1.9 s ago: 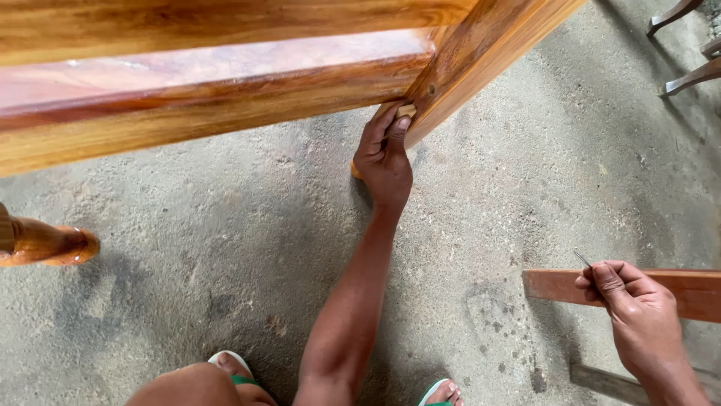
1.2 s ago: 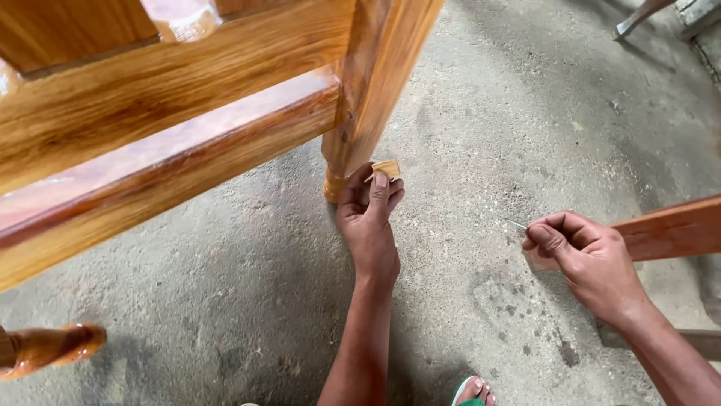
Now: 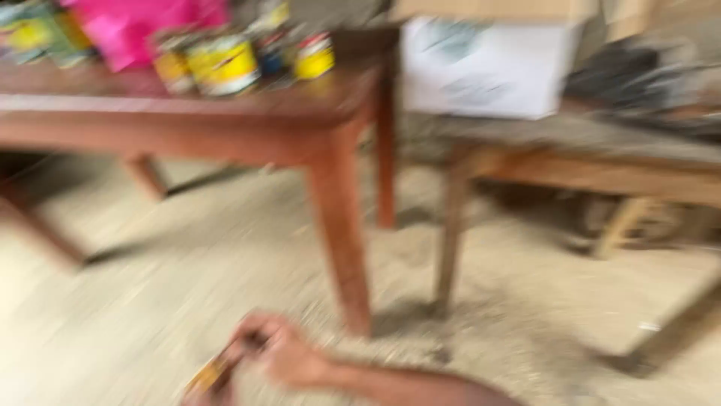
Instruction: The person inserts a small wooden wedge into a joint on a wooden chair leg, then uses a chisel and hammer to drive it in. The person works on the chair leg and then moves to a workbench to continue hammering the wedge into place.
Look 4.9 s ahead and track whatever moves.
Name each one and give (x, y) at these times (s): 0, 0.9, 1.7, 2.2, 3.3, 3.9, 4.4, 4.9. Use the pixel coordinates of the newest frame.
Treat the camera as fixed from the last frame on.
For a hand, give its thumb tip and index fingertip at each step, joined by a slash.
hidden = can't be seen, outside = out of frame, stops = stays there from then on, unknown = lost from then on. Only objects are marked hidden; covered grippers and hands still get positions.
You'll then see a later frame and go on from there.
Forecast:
small wooden wedge: (206, 376) outside outside outside hidden hidden outside outside
thin metal nail: hidden (245, 376) outside outside outside outside outside outside
left hand: (214, 403)/(223, 383) outside outside outside outside outside outside outside
right hand: (234, 348)/(237, 346) (256, 374)/(260, 372) outside outside/(120, 405) outside outside outside/(139, 403) outside

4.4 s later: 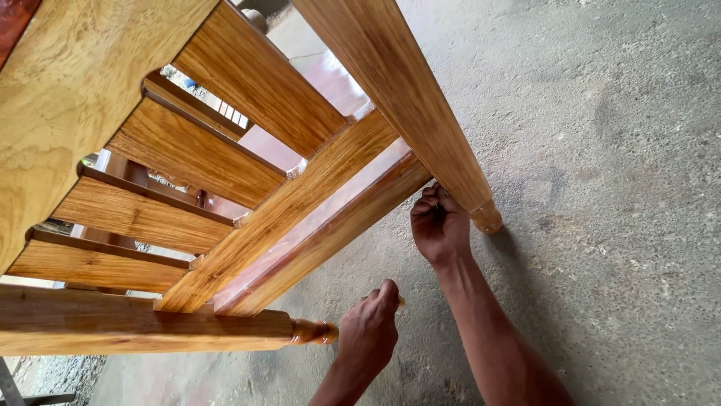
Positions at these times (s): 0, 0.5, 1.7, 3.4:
small wooden wedge: (401, 301) (399, 297) (389, 270) (411, 306)
thin metal nail: (434, 185) (423, 189) (418, 256) (411, 300)
left hand: (388, 303)/(391, 297) (389, 296)/(388, 295) (380, 279)/(380, 257) (409, 314)/(401, 299)
right hand: (441, 187)/(439, 182) (431, 192)/(429, 190) (435, 254)/(433, 256) (435, 305)/(428, 295)

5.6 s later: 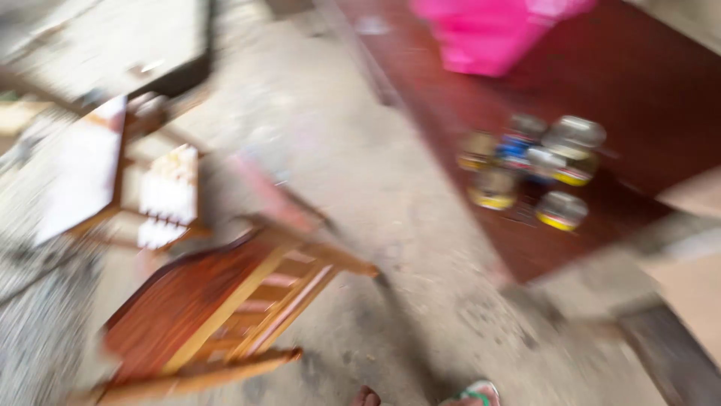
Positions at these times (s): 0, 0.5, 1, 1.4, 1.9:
wooden-handled chisel: hidden hidden (284, 312) (157, 398) (82, 374)

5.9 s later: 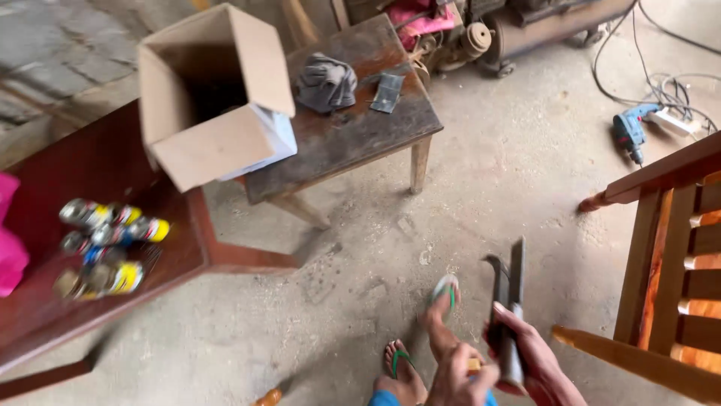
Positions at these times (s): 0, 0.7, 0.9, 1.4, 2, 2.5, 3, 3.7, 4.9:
small wooden wedge: hidden hidden hidden hidden hidden hidden (388, 103) (430, 139) (442, 92)
wooden-handled chisel: (515, 312) (407, 155) (421, 157) (401, 154) (532, 165) (517, 199) (510, 206) (496, 205) (411, 67)
claw hammer: (498, 304) (479, 267) (512, 296) (538, 278) (509, 148) (525, 171) (505, 186) (493, 177) (513, 219)
right hand: (500, 311)/(491, 326) (478, 306)/(479, 315) (505, 330)/(509, 339) (530, 315)/(529, 325) (499, 210)/(492, 214) (503, 223)/(503, 240) (498, 227)/(500, 242) (484, 222)/(486, 237) (495, 272)/(493, 287)

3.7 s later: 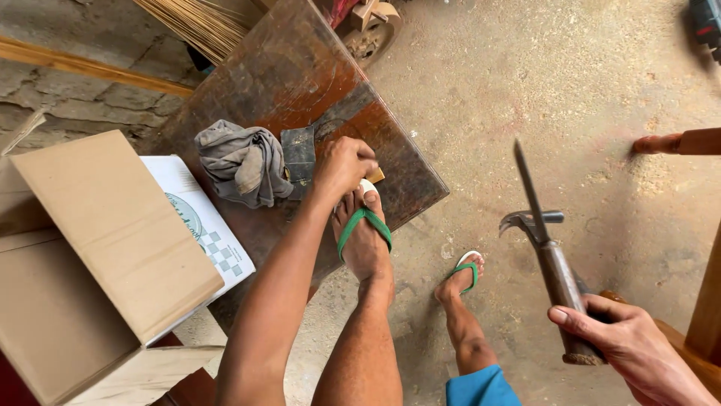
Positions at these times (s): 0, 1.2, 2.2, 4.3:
wooden-handled chisel: (550, 254) (278, 172) (280, 199) (211, 254)
claw hammer: (567, 276) (590, 273) (587, 281) hidden
left hand: (374, 162)/(371, 150) (240, 169)/(240, 157) (188, 218)/(232, 197) (133, 301)/(168, 267)
right hand: (561, 311)/(566, 317) (582, 323)/(591, 344) (563, 324)/(574, 340) unknown

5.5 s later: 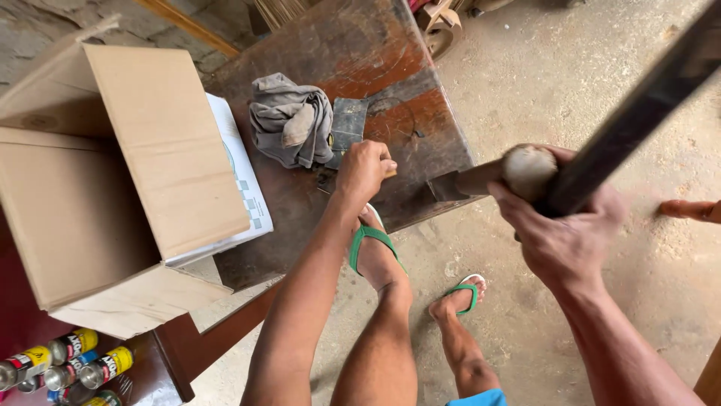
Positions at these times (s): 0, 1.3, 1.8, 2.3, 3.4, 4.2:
small wooden wedge: (390, 173) (398, 166) hidden hidden hidden (387, 143)
wooden-handled chisel: (490, 178) (485, 144) (399, 123) (438, 106) (442, 104) (335, 155)
claw hammer: (636, 113) (595, 80) (410, 47) (441, 59) (404, 74) (446, 85)
left hand: (396, 164)/(389, 160) (392, 160)/(392, 156) (431, 142)/(419, 112) (462, 134)/(451, 112) (467, 129)/(453, 98) (371, 144)/(362, 139)
right hand: (499, 184)/(535, 152) (477, 158)/(504, 125) (402, 147)/(420, 104) (444, 141)/(448, 120) (425, 134)/(432, 99) (469, 138)/(490, 139)

